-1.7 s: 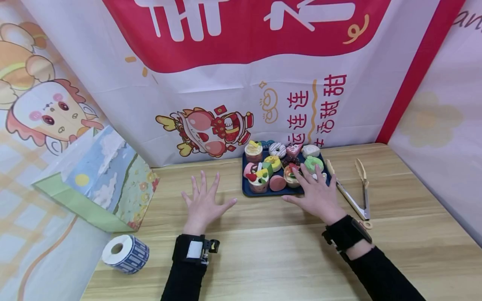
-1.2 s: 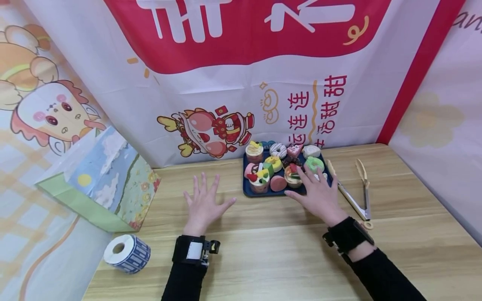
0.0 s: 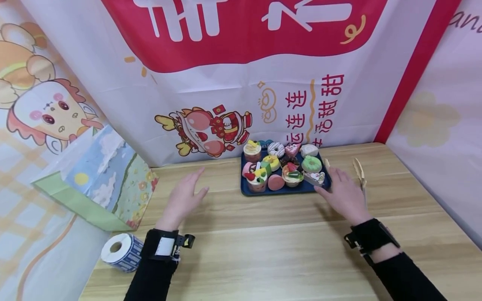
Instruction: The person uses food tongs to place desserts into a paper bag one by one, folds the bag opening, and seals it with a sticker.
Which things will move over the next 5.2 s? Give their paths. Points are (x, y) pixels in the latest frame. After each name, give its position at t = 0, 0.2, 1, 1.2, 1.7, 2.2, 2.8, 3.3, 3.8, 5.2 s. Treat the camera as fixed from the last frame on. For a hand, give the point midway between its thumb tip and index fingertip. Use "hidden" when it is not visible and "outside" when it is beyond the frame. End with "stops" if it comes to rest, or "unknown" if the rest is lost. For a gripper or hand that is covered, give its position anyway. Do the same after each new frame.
blue and green illustrated paper bag: (102, 181) (102, 181) (102, 181) (102, 181) (102, 181) (102, 181) (102, 181) (107, 177) (114, 180) (145, 177)
metal tongs with cream tips: (360, 179) (360, 179) (360, 179) (360, 179) (360, 179) (345, 184) (346, 182) (347, 181) (352, 180) (347, 170)
left hand: (203, 177) (198, 176) (172, 171) (166, 172) (140, 169) (89, 159) (75, 166) (79, 167) (86, 167) (126, 169)
right hand: (319, 176) (325, 177) (341, 183) (344, 184) (349, 190) (350, 199) (349, 201) (352, 200) (354, 199) (352, 187)

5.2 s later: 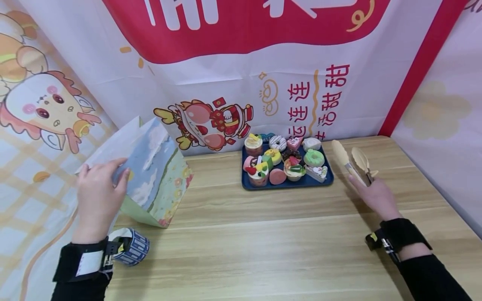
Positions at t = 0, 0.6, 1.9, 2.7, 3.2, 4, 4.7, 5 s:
blue and green illustrated paper bag: (142, 174) (156, 174) (181, 176) (191, 177) (195, 177) (198, 179) (192, 182) (192, 182)
metal tongs with cream tips: (357, 170) (346, 167) (341, 177) (343, 182) stops
left hand: (124, 164) (139, 165) (164, 170) (180, 168) (186, 166) (193, 161) (162, 181) (160, 184)
right hand: (355, 182) (345, 180) (346, 185) (348, 192) (349, 190) (346, 190) stops

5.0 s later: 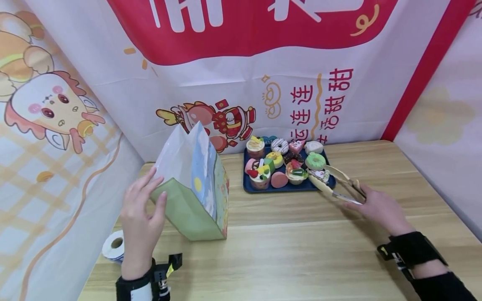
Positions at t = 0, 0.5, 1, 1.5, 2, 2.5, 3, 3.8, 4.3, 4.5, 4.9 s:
metal tongs with cream tips: (343, 188) (342, 188) (350, 183) (342, 168) (320, 154) (299, 143) (287, 138) (254, 135) (229, 140) (219, 143) (211, 147)
white triangular cake slice: (321, 176) (321, 176) (328, 168) (318, 152) (295, 139) (273, 131) (257, 127) (222, 126) (195, 132) (183, 134) (174, 141)
right hand: (346, 196) (347, 196) (354, 194) (347, 181) (326, 166) (308, 152) (296, 148) (266, 146) (245, 151) (235, 153) (227, 159)

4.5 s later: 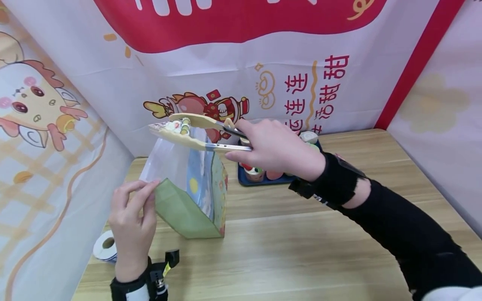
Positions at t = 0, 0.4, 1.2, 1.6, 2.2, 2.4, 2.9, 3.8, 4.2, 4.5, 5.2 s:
metal tongs with cream tips: (212, 136) (203, 141) (217, 141) (216, 142) (221, 138) (220, 138) (245, 127) (287, 145) (302, 153) (308, 160) (311, 171)
white triangular cake slice: (172, 128) (163, 136) (183, 138) (180, 139) hidden hidden hidden hidden hidden hidden hidden
right hand: (229, 147) (221, 153) (234, 148) (233, 150) (234, 141) (233, 141) (257, 138) (296, 155) (307, 160) (314, 169) (319, 183)

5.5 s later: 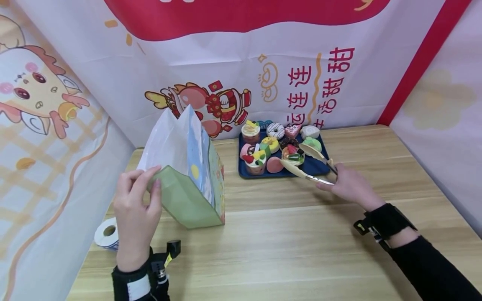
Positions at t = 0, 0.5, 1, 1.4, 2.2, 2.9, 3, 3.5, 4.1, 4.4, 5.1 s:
metal tongs with cream tips: (315, 168) (314, 169) (313, 170) (316, 168) (309, 155) (290, 147) (289, 146) (277, 137) (267, 130) (255, 125) (226, 122)
fruit-topped cupcake with red and green slices: (293, 156) (293, 156) (293, 155) (293, 154) (283, 141) (263, 133) (261, 130) (248, 122) (233, 113) (218, 108) (185, 106)
right hand: (321, 179) (319, 180) (318, 182) (321, 180) (313, 162) (301, 158) (298, 155) (285, 142) (275, 137) (266, 134) (240, 131)

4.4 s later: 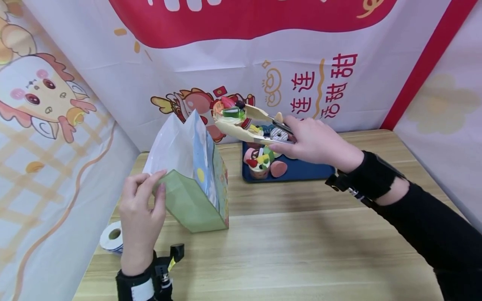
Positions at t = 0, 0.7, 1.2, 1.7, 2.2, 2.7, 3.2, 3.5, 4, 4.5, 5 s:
metal tongs with cream tips: (261, 130) (233, 126) (213, 133) (208, 139) (210, 142) (211, 142) (212, 138) (222, 132) (249, 125) (267, 133) (279, 143)
fruit-topped cupcake with red and green slices: (230, 112) (198, 110) (173, 118) (168, 130) (173, 135) (177, 136) hidden hidden hidden hidden hidden
right hand: (272, 138) (247, 136) (230, 142) (223, 147) (225, 149) (225, 148) (228, 145) (238, 142) (261, 136) (278, 139) (289, 147)

